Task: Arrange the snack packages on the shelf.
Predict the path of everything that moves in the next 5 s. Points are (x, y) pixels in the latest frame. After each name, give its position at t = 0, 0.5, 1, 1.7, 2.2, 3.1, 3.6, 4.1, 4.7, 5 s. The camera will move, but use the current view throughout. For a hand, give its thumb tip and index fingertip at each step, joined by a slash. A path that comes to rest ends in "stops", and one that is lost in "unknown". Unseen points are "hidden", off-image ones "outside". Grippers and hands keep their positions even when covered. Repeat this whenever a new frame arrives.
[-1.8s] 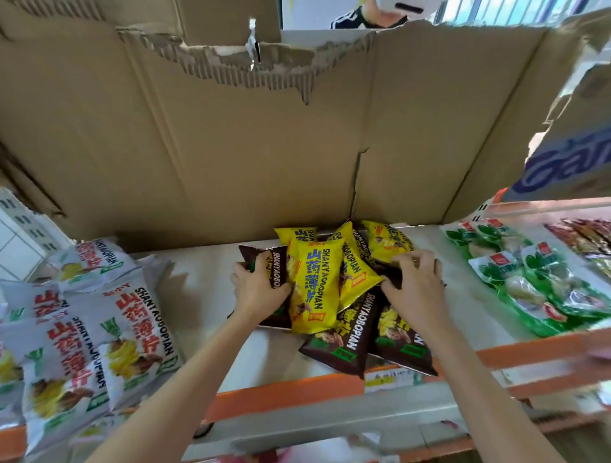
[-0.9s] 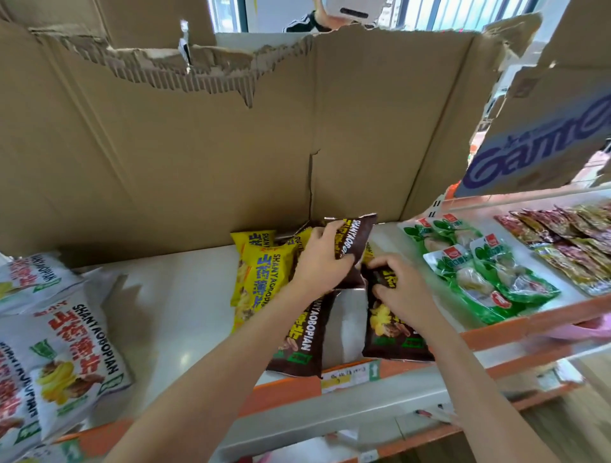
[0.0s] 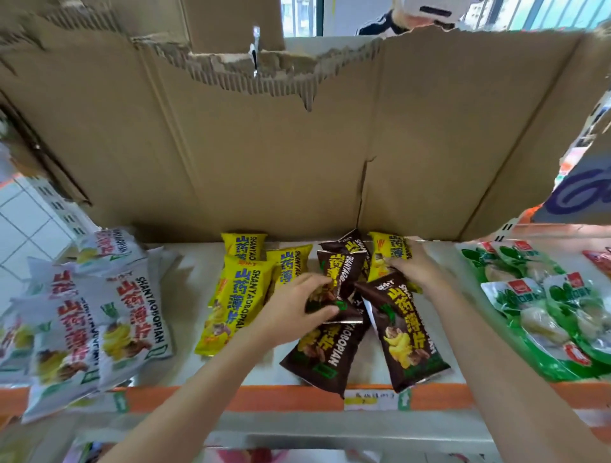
yellow yam chip bag: (234, 305) (238, 308) (253, 324) (246, 319) stops
yellow yam chip bag: (389, 254) (300, 215) (275, 252) (288, 250) stops
brown yam chip bag: (341, 284) (306, 288) (306, 288) (306, 288) (393, 278) (408, 252) stops
brown yam chip bag: (403, 329) (403, 329) (403, 329) (415, 333) (456, 266) (446, 308) (448, 315) stops
brown yam chip bag: (325, 351) (325, 351) (325, 351) (354, 347) (390, 345) (403, 328) (400, 324) stops
white and yellow chip bag: (131, 320) (131, 320) (131, 320) (131, 320) (131, 320) (131, 320) (131, 320) (123, 322) (143, 301) (155, 313)
left hand: (336, 303)/(333, 274) (261, 290)/(232, 249) (275, 305)/(254, 262) (362, 360)/(356, 312) (405, 287)/(363, 257) (413, 320)/(393, 284) (280, 318)/(282, 308) (129, 330)/(67, 314) (184, 338)/(185, 310) (316, 339)/(318, 329)
right hand: (383, 258)/(400, 244) (311, 216)/(315, 178) (285, 246)/(296, 234) (397, 343)/(403, 294) (440, 268)/(448, 232) (436, 324)/(440, 284) (343, 310)/(335, 301) (207, 366)/(212, 322) (264, 337)/(270, 325) (368, 360)/(367, 349)

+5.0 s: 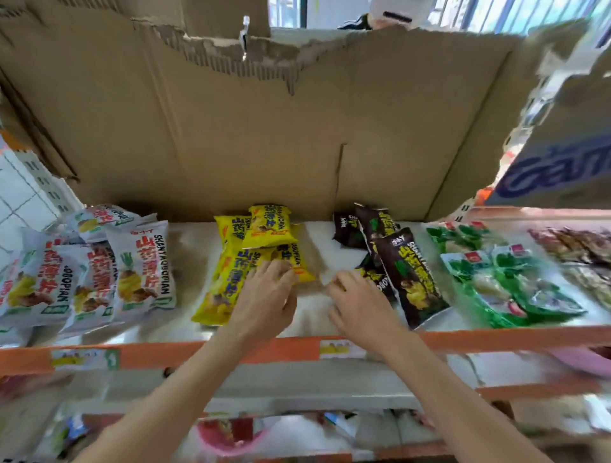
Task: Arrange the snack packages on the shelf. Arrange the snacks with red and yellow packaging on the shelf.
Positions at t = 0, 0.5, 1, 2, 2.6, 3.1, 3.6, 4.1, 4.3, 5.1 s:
red Konchew snack packet: hidden hidden (553, 243) (553, 243) (553, 243) (553, 243) (552, 240) (555, 239) (551, 239) (574, 235)
yellow Konchew snack packet: hidden hidden (605, 291) (605, 291) outside outside outside stops
left hand: (290, 294)/(293, 289) (554, 365)/(546, 341) outside outside/(576, 252) (596, 269)/(563, 244) (610, 275)/(557, 253) (609, 257)/(575, 240) (601, 262)/(564, 243) (587, 263)/(559, 244) (573, 255)/(545, 239)
right hand: (336, 313)/(336, 304) (610, 378)/(599, 362) outside outside/(607, 257) outside outside outside (601, 256)/(580, 241) (601, 254)/(585, 242) (601, 256)/(587, 244)

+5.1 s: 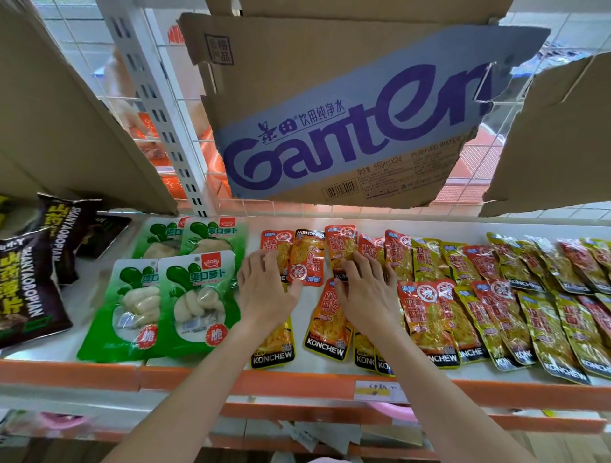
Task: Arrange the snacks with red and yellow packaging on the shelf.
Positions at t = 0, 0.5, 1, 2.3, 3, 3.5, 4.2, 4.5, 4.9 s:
red Konchew snack packet: (327, 322) (327, 322) (327, 322) (327, 322) (313, 321) (292, 242) (278, 249) stops
yellow Konchew snack packet: (273, 339) (273, 339) (273, 339) (265, 310) (257, 316) (269, 324) stops
yellow Konchew snack packet: (365, 348) (365, 348) (365, 348) (365, 348) (367, 330) (367, 330) (307, 330) (302, 313) (299, 320)
yellow Konchew snack packet: hidden hidden hidden (397, 314) (392, 323) (392, 327) (334, 334) (332, 327) (330, 322)
red Konchew snack packets: (430, 325) (430, 325) (430, 325) (430, 325) (430, 325) (430, 325) (430, 325) (430, 325) (414, 325)
left hand: (298, 273)/(275, 249) (315, 261)/(288, 235) (304, 218)/(304, 208) (304, 320)/(295, 300) (324, 325)/(285, 307) (294, 242)/(284, 248) (318, 316)/(298, 289) (316, 332)/(306, 290) (377, 338)/(363, 296)
right hand: (336, 276)/(343, 258) (335, 277)/(342, 260) (336, 276)/(342, 257) (334, 328)/(327, 315) (361, 320)/(361, 301) (360, 321)/(359, 299) (341, 329)/(329, 310) (367, 343)/(352, 325) (400, 348)/(392, 331)

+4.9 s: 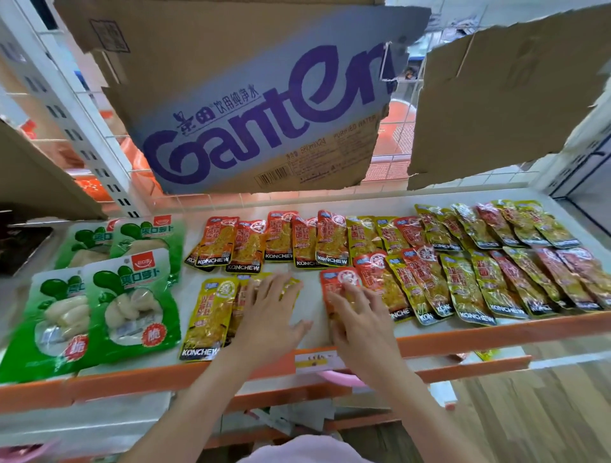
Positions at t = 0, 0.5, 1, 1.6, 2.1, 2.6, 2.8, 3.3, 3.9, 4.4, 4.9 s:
red Konchew snack packets: (344, 296) (350, 297) (344, 274) (335, 288) (313, 229) (308, 236) stops
yellow Konchew snack packet: (363, 237) (363, 237) (363, 237) (363, 237) (361, 246) (351, 296) (329, 282) (322, 283) (296, 302) stops
yellow Konchew snack packet: (412, 290) (412, 290) (412, 290) (412, 290) (409, 283) (407, 276) (402, 275) (359, 294) (324, 298) stops
yellow Konchew snack packet: (391, 235) (391, 235) (391, 235) (391, 235) (391, 235) (391, 235) (391, 235) (391, 235) (377, 288) (358, 300) (363, 298)
red Konchew snack packet: (432, 281) (432, 281) (432, 281) (432, 281) (432, 281) (432, 281) (432, 281) (425, 279) (425, 269) (397, 262) (371, 228)
left hand: (314, 314)/(302, 277) (355, 305)/(312, 276) (353, 293)/(320, 256) (331, 294)/(308, 266) (312, 240)/(291, 216) (364, 301)/(364, 276) (365, 298)/(369, 269) (369, 312)/(366, 269) (392, 290)/(379, 255) (382, 320)/(373, 277) (415, 267)/(409, 243)
right hand: (334, 320)/(330, 306) (371, 298)/(364, 278) (356, 297)/(353, 285) (343, 283)/(349, 274) (355, 275)/(356, 255) (407, 296)/(399, 270) (406, 289)/(402, 269) (420, 272)/(413, 249) (410, 279)/(414, 256) (400, 255)/(393, 242) (435, 265)/(436, 244)

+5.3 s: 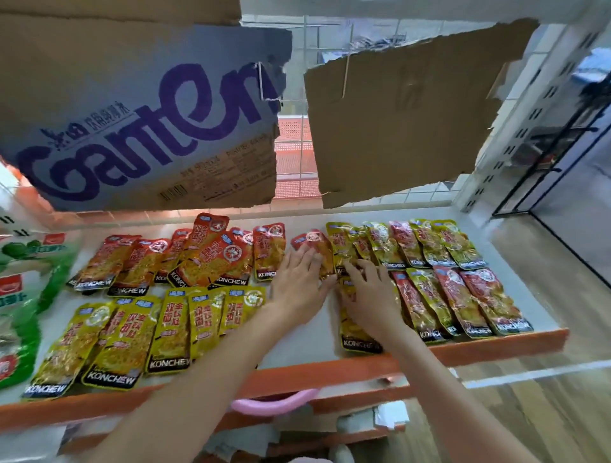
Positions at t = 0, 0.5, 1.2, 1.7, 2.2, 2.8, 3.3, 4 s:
red Konchew snack packet: (314, 248) (295, 237) stops
yellow Konchew snack packet: (342, 245) (334, 250) (299, 315) (283, 313) stops
yellow Konchew snack packet: (357, 325) (357, 318) (335, 312) (331, 294) (310, 291) (306, 305) stops
yellow Konchew snack packet: (389, 309) (389, 309) (389, 309) (356, 298) (350, 318) (346, 324) stops
red Konchew snack packet: (417, 305) (417, 305) (417, 305) (395, 301) (385, 275) (402, 266) (325, 236) (325, 236)
yellow Konchew snack packet: hidden (373, 249) (373, 249) (373, 249) (373, 249) (371, 254) (371, 292) (374, 317)
yellow Konchew snack packet: (384, 245) (384, 245) (384, 245) (384, 245) (384, 245) (384, 245) (379, 237) (394, 309)
left hand: (333, 270)/(318, 247) (330, 281)/(329, 260) (295, 321)/(296, 307) (348, 310)/(351, 286) (351, 322)/(347, 282) (370, 283)/(367, 264) (363, 308)/(358, 296) (387, 317)/(373, 287)
right hand: (340, 285)/(347, 271) (356, 288)/(342, 282) (332, 328)/(324, 312) (365, 338)/(354, 330) (379, 290)/(374, 279) (420, 255)/(418, 261) (384, 252)/(384, 245) (417, 301)/(403, 295)

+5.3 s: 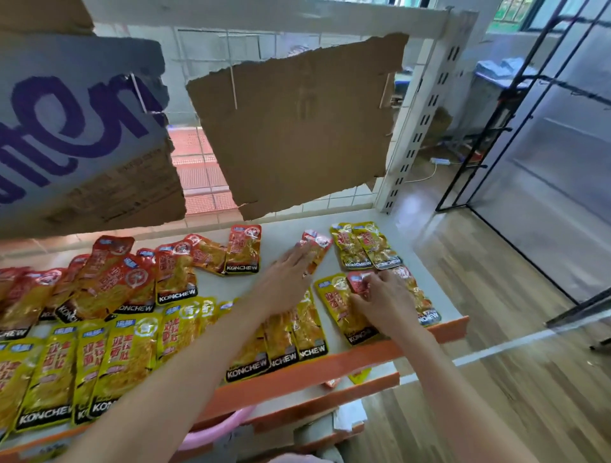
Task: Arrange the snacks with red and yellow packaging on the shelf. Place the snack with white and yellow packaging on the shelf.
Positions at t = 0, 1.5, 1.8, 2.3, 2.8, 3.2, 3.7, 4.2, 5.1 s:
red Konchew snack packet: (313, 248) (278, 257) (278, 257) (278, 257) (278, 257) hidden hidden hidden hidden
yellow Konchew snack packet: (344, 307) (347, 312) (342, 316) (332, 317) (332, 317) hidden hidden hidden hidden
red Konchew snack packet: (363, 284) (298, 250) (298, 250) (298, 250) (298, 250) hidden hidden hidden hidden
yellow Konchew snack packet: (349, 246) (347, 246) (356, 266) (347, 290) (347, 290) hidden hidden hidden hidden
yellow Konchew snack packet: (376, 245) (379, 237) (391, 258) (390, 301) (386, 303) hidden hidden hidden hidden
left hand: (309, 273)/(310, 255) (351, 309)/(336, 284) (346, 294)/(328, 275) (324, 328)/(307, 316) (232, 397)/(228, 379) outside unknown
right hand: (351, 291)/(365, 279) (354, 251)/(348, 239) (367, 284)/(355, 266) (376, 304)/(368, 289) (261, 358)/(256, 353) outside outside unknown

